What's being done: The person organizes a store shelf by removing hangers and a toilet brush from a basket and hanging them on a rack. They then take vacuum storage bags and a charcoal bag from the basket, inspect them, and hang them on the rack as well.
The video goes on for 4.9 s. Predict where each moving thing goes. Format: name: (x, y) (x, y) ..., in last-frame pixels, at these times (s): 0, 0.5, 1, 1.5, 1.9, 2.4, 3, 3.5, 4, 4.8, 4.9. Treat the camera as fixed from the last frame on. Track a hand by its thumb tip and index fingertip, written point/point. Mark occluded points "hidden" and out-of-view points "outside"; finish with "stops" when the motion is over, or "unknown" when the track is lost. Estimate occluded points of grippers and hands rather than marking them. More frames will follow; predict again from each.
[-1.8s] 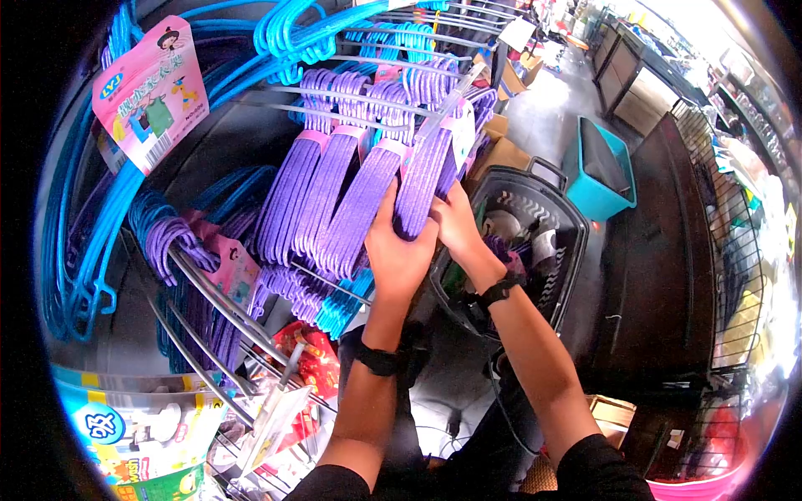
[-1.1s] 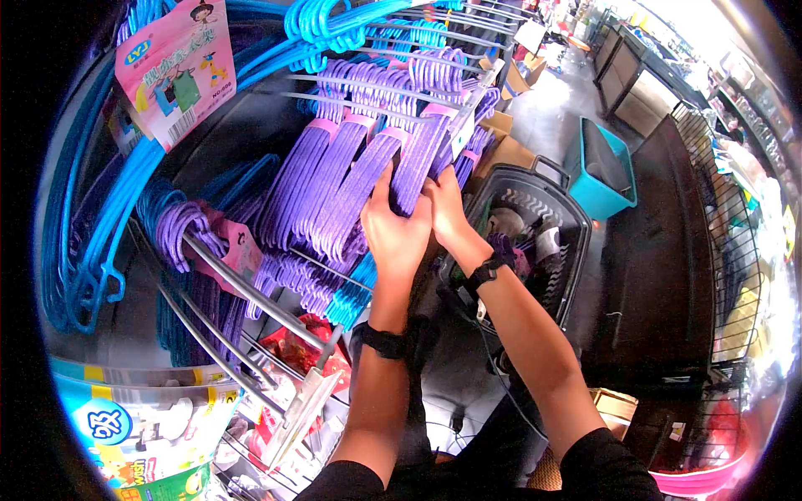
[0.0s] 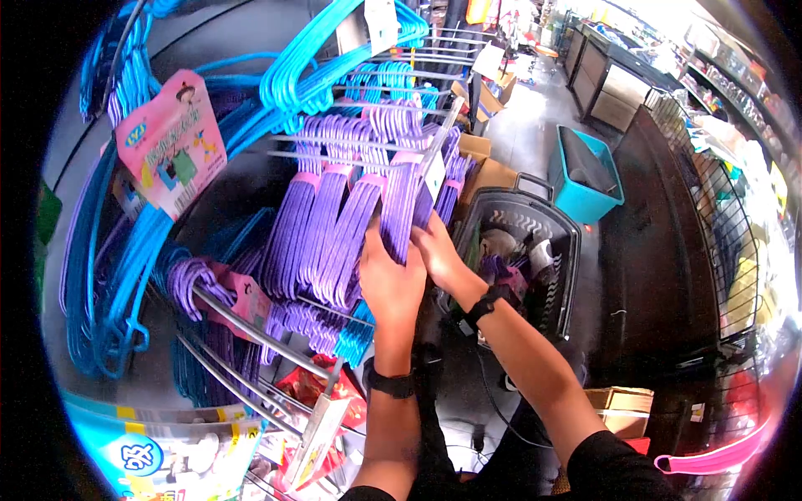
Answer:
bundle of purple hangers with pink label: (409, 194) (412, 204) (410, 203) (415, 222) stops
white toilet brush with plastic-wrapped holder: (496, 248) (496, 248) (496, 248) (496, 248) (496, 248) (496, 248) (516, 288) (521, 285) (551, 256) (535, 280) (539, 263)
bundle of purple hangers with pink label: (505, 273) (505, 273) (505, 273) (505, 273) (505, 273) (505, 273) (505, 273) (516, 290) (543, 317) stops
left hand: (409, 242)/(379, 219) (417, 249)/(382, 228) (437, 261)/(399, 228) (450, 256)/(448, 249) (495, 276)/(495, 270) (502, 320)/(488, 305) (501, 311)/(493, 315) (501, 307)/(498, 314) (505, 334)/(494, 323) (515, 393)/(507, 399) (513, 392)/(505, 397)
right hand: (406, 225)/(399, 199) (406, 236)/(405, 207) (400, 246)/(400, 217) (447, 237)/(444, 233) (619, 372)/(621, 373) (682, 330)/(689, 332) (570, 255)/(567, 248) (541, 269)/(538, 267) (528, 260)/(523, 273) (518, 284)/(516, 302) (516, 287)/(521, 305)

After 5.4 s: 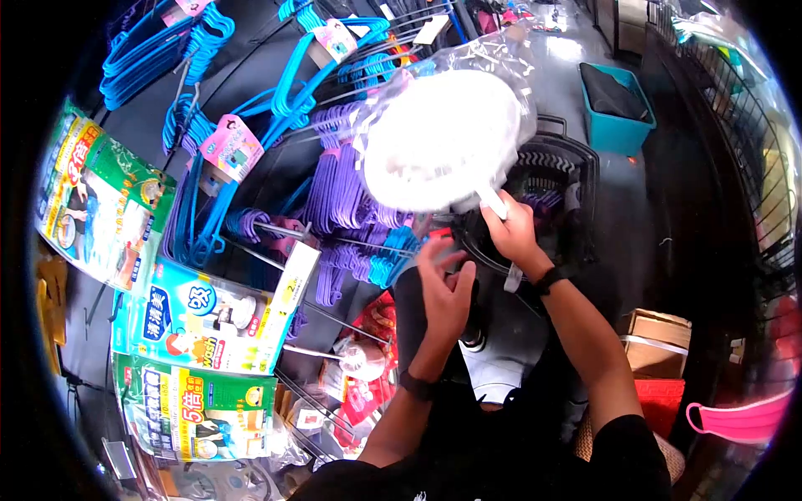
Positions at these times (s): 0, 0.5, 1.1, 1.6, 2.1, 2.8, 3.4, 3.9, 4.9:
white toilet brush with plastic-wrapped holder: (464, 163) (450, 253) (463, 257) (488, 247) (491, 238) (480, 249) (475, 238) (444, 269) (435, 323)
left hand: (469, 266)/(438, 237) (416, 348)/(362, 238) (470, 335)/(376, 230) (522, 310)/(425, 200) (524, 294)/(436, 188) (435, 326)/(395, 283) (452, 283)/(426, 269) (439, 312)/(427, 292) (420, 350)/(435, 336)
right hand: (484, 204)/(493, 210) (480, 209)/(499, 221) (489, 207)/(510, 219) (499, 204)/(516, 220) (490, 216)/(505, 221) (521, 199)/(527, 203) (523, 199)/(529, 196) (527, 222)/(513, 195) (258, 299)/(278, 206)

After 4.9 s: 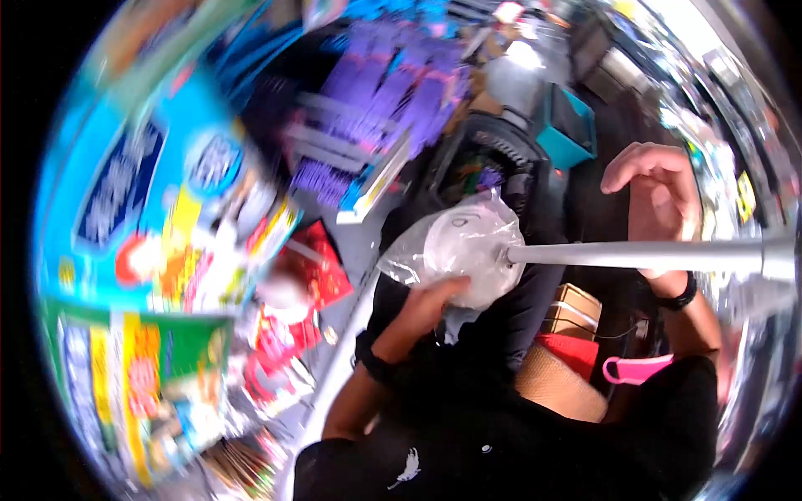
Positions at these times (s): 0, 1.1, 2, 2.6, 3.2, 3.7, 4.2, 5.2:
white toilet brush with plastic-wrapped holder: (514, 254) (380, 311) (313, 280) (297, 260) (282, 239) (307, 239) (295, 240) (308, 248)
left hand: (459, 281)/(467, 270) (344, 341)/(331, 331) (336, 300)/(318, 290) unknown
right hand: (654, 209)/(637, 152) (387, 355)/(391, 356) (322, 319)/(313, 306) unknown

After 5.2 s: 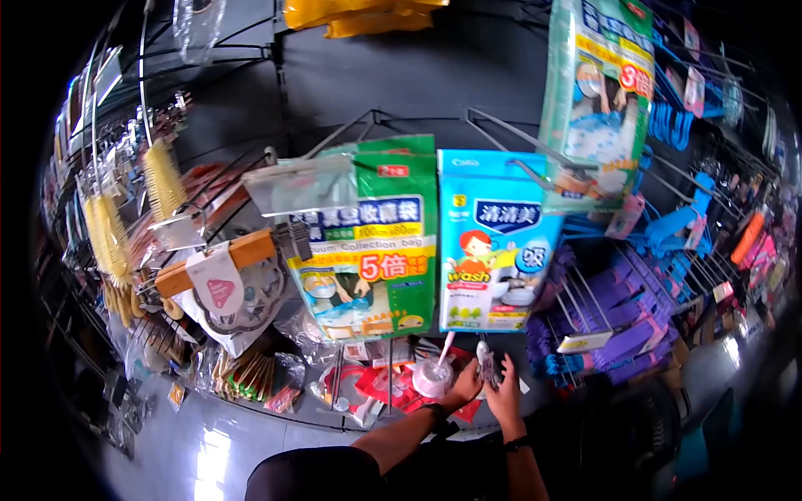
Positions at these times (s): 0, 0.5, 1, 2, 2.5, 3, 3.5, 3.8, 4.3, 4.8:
left hand: (486, 371)/(484, 360) (480, 351)/(479, 349) (477, 351)/(476, 340) (467, 366)/(464, 351) (481, 422)/(478, 422) (554, 468)/(553, 464) (561, 478)/(561, 474) (570, 491)/(571, 490) (595, 471)/(595, 469) (561, 433)/(560, 433)
right hand: (485, 381)/(507, 354) (478, 383)/(493, 357) (500, 392)/(516, 370) (515, 401)/(531, 382) (641, 466)/(656, 456) (658, 476)/(670, 471) outside/(585, 491) outside unknown

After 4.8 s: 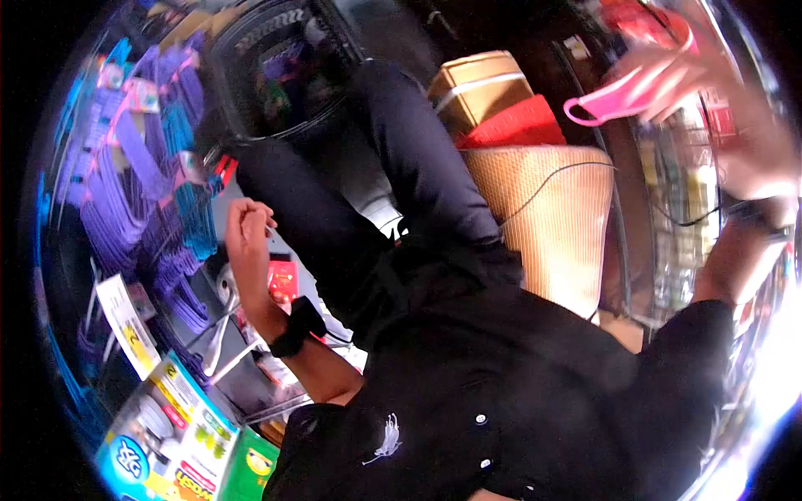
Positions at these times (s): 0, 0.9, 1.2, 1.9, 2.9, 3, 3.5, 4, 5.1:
bundle of purple hangers with pink label: (278, 69) (278, 69) (278, 69) (278, 69) (278, 69) (278, 69) (282, 59) (264, 40) (242, 20)
left hand: (262, 213)/(262, 213) (391, 357)/(388, 352) (390, 363)/(387, 359) (401, 359)/(400, 356) (245, 74)/(237, 79) (251, 60)/(240, 63) (292, 62)/(270, 58) (261, 28)/(243, 28) (213, 32)/(157, 49)
right hand: (604, 173)/(575, 139) (501, 290)/(499, 290) (499, 289)/(497, 289) (494, 282)/(492, 280) (240, 72)/(203, 38) (193, 71)/(166, 50) outside/(204, 12) (287, 1)/outside outside/(248, 4)

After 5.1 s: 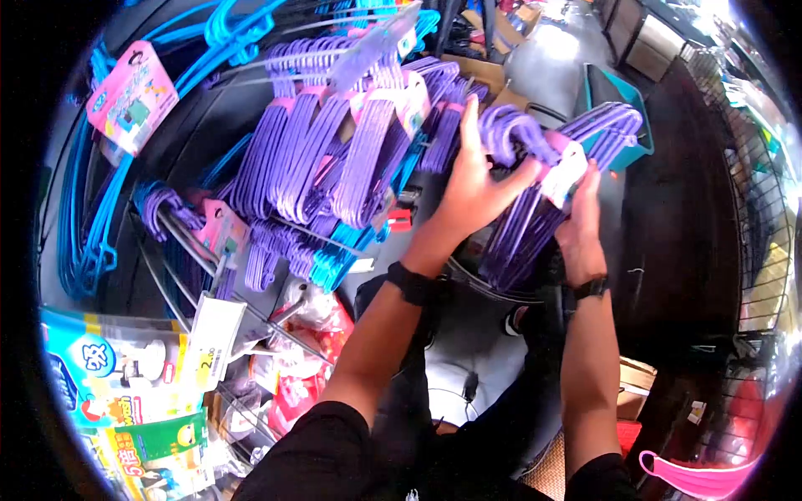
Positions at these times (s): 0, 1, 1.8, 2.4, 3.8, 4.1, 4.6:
bundle of purple hangers with pink label: (554, 182) (577, 179) (568, 181) (564, 178) (551, 156) (576, 155) (523, 150)
left hand: (532, 169)/(477, 104) (513, 208)/(517, 184) (506, 187)/(501, 180) (506, 188)/(497, 183) (522, 202)/(534, 231) (524, 215)/(530, 218) (538, 210)/(536, 199)
right hand: (590, 160)/(561, 153) (618, 180)/(596, 163) (622, 183)/(600, 188) (613, 180)/(593, 194) (532, 194)/(515, 193) (554, 188)/(539, 188) (555, 188)/(564, 193)

